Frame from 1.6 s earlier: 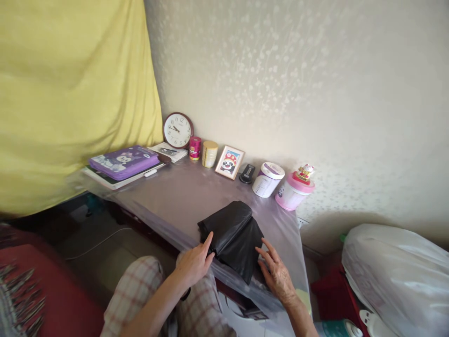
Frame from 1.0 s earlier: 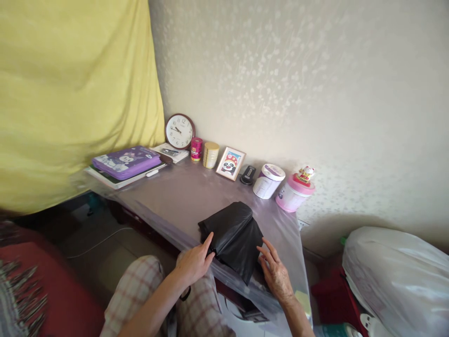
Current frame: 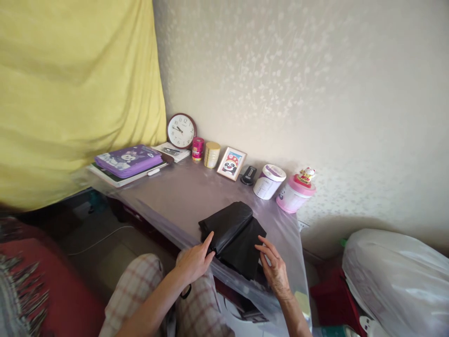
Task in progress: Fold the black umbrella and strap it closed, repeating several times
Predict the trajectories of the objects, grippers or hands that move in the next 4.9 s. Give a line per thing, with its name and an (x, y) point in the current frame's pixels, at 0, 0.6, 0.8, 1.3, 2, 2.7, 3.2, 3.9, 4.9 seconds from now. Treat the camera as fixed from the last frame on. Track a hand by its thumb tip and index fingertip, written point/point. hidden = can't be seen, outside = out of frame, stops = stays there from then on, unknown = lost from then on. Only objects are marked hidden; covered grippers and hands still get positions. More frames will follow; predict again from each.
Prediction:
right hand: (262, 253)/(255, 247) (245, 219)/(239, 216) (236, 213)/(230, 212) (224, 213)/(222, 215) (236, 224)/(231, 220) (239, 209)/(235, 208) (272, 248)/(266, 240) (262, 249)/(254, 244) (223, 210)/(219, 210)

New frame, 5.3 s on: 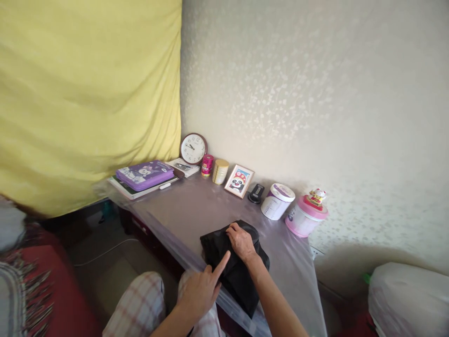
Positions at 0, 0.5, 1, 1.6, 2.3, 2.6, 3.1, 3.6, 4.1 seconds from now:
right hand: (229, 232)/(226, 234) (229, 232)/(226, 231) (247, 237)/(242, 232) (246, 228)/(242, 226) (272, 289)/(267, 273) (267, 291)/(260, 279) (262, 269)/(255, 263) (240, 233)/(234, 230) (225, 232)/(222, 233)

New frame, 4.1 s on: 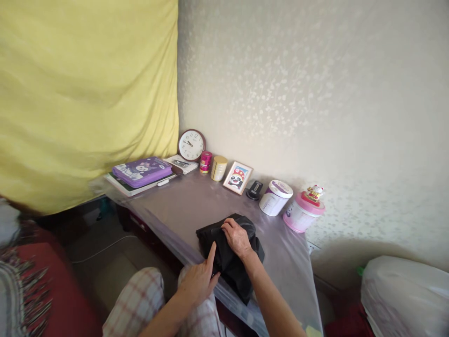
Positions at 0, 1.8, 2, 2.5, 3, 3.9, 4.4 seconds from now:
right hand: (224, 228)/(221, 229) (263, 238)/(257, 234) (272, 262)/(266, 255) (266, 275)/(261, 263) (260, 273)/(253, 266) (251, 234)/(245, 228) (229, 221)/(224, 220)

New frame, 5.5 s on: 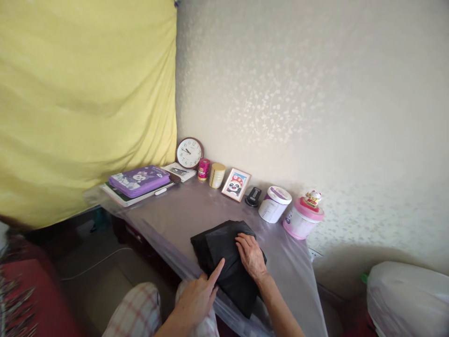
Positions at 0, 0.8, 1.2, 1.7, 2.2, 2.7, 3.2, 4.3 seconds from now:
left hand: (213, 287)/(222, 261) (214, 287)/(218, 260) (215, 285)/(216, 258) (215, 281)/(214, 256) (214, 282)/(215, 256) (214, 282)/(214, 256) (214, 281)/(215, 255) (214, 285)/(220, 261)
right hand: (239, 244)/(234, 240) (248, 228)/(246, 225) (270, 257)/(265, 253) (266, 274)/(256, 262) (257, 271)/(251, 269) (251, 252)/(247, 249) (249, 243)/(245, 239) (222, 232)/(219, 235)

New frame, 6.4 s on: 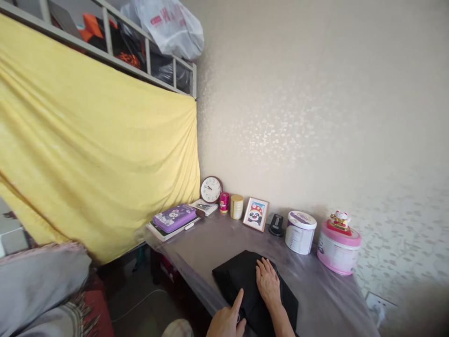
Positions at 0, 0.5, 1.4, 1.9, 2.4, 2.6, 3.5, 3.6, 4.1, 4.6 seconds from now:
black folding umbrella: (253, 289) (250, 293) (248, 293) (252, 288) (253, 279) (254, 279) (257, 284) (256, 285) (256, 285) (261, 292)
left hand: (240, 323)/(240, 290) (242, 319)/(240, 291) (238, 305)/(240, 292) (250, 317)/(252, 298) outside/(265, 313) (247, 335)/(267, 310) outside outside outside/(248, 330) outside
right hand: (259, 268)/(257, 261) (258, 269)/(257, 261) (259, 268)/(258, 262) (270, 278)/(271, 272) unknown

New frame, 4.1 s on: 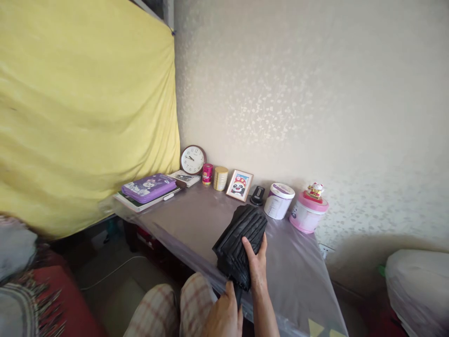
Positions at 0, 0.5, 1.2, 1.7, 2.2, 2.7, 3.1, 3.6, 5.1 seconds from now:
black folding umbrella: (241, 246) (247, 252) (249, 257) (249, 260) (247, 261) (250, 261) (251, 268) (250, 269) (246, 271)
left hand: (237, 307)/(232, 282) (250, 302)/(252, 309) (242, 315)/(237, 293) (252, 318)/(252, 318) (249, 318)/(246, 306) (250, 319)/(247, 314) (239, 322)/(237, 307) (231, 317)/(224, 296) (231, 319)/(221, 292)
right hand: (246, 238)/(264, 231) (257, 242)/(261, 234) (254, 241)/(270, 235) (257, 242)/(263, 235) (252, 243)/(262, 234) (258, 245)/(258, 238) (259, 245)/(258, 242) (258, 245)/(258, 241) (253, 247)/(254, 243)

